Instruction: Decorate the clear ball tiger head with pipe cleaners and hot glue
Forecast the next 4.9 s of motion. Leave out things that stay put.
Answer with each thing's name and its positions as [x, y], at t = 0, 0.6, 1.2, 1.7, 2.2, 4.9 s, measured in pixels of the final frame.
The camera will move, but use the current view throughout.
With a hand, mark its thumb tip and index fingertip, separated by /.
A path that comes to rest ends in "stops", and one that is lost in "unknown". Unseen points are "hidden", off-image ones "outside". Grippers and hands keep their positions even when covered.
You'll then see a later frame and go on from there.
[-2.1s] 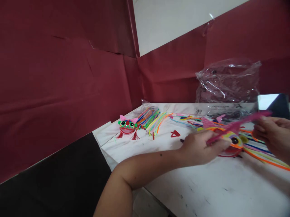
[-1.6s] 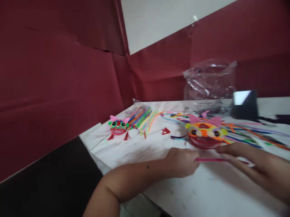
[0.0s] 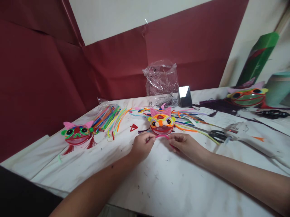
long pink pipe cleaner: [159, 136] [160, 148] [161, 142] [161, 143] [161, 135] hidden
left hand: [153, 139]/[156, 140] [160, 148]/[162, 151] [157, 143]/[158, 145] [159, 145]/[160, 146] [158, 138]/[159, 138] [122, 129]/[121, 125]
right hand: [166, 140]/[171, 147] [168, 147]/[168, 150] [166, 144]/[168, 148] [164, 146]/[168, 149] [167, 136]/[171, 139] [168, 157]/[167, 158]

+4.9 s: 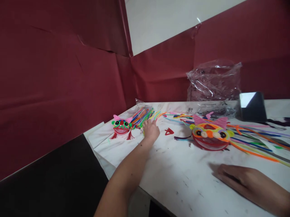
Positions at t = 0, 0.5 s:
left hand: [157, 128]/[156, 124] [162, 135]/[164, 133]

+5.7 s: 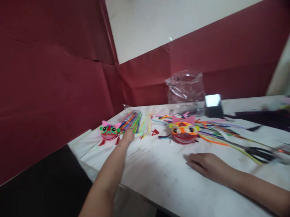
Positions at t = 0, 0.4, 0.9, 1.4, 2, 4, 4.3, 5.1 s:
left hand: [136, 134]/[134, 131] [131, 133]/[133, 134] [131, 132]/[132, 133] [131, 131]/[132, 133] [131, 132]/[132, 133] [132, 128]/[131, 130] [136, 119]/[136, 119] [179, 138]/[177, 143]
right hand: [189, 162]/[193, 168] [189, 158]/[194, 161] [190, 155]/[195, 161] [187, 158]/[191, 163] [190, 160]/[189, 163] [217, 123]/[218, 126] unknown

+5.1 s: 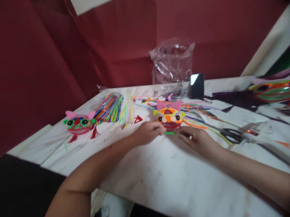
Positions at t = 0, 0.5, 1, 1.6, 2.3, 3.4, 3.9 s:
short green pipe cleaner: [170, 133] [172, 135] [173, 129] [167, 125] [170, 119] [269, 105] [264, 137]
left hand: [162, 132]/[160, 137] [134, 189]/[132, 190] [143, 115]/[143, 115] [160, 126]/[162, 125] [159, 126]/[158, 129] [169, 138]/[170, 142] [168, 139]/[168, 142]
right hand: [178, 136]/[177, 139] [178, 140]/[179, 142] [180, 132]/[182, 136] [176, 125]/[175, 130] [180, 118]/[178, 121] [282, 111]/[289, 117] [280, 139]/[278, 144]

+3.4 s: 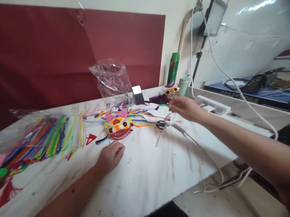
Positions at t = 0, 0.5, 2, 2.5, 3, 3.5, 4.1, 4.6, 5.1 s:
short green pipe cleaner: [164, 105] [173, 122] hidden hidden hidden hidden hidden hidden hidden
short yellow pipe cleaner: hidden hidden hidden hidden hidden hidden hidden [131, 120] [121, 140]
left hand: [122, 148]/[124, 151] [122, 149]/[123, 152] [122, 149]/[123, 153] [122, 149]/[124, 153] [122, 149]/[124, 154] [123, 149]/[124, 154] [123, 149]/[125, 154] [124, 151]/[125, 154] [115, 143]/[115, 149]
right hand: [169, 108]/[171, 110] [177, 121]/[178, 124] [162, 115]/[159, 116] [153, 108]/[152, 111] [158, 116]/[157, 114] [152, 108]/[152, 111] [153, 109]/[154, 110] [133, 123]/[136, 125] [127, 139]/[124, 142]

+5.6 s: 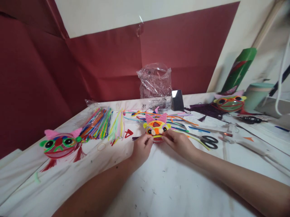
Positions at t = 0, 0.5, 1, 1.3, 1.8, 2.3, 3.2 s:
left hand: [152, 139]/[153, 143] [150, 138]/[145, 131] [151, 137]/[150, 129] [155, 127]/[147, 118] [159, 140]/[145, 118] [160, 141]/[144, 118] [158, 140]/[146, 120]
right hand: [163, 137]/[165, 139] [164, 136]/[163, 137] [168, 132]/[167, 134] [168, 132]/[166, 135] [166, 136]/[165, 139] [166, 138]/[165, 142] [166, 136]/[163, 135]

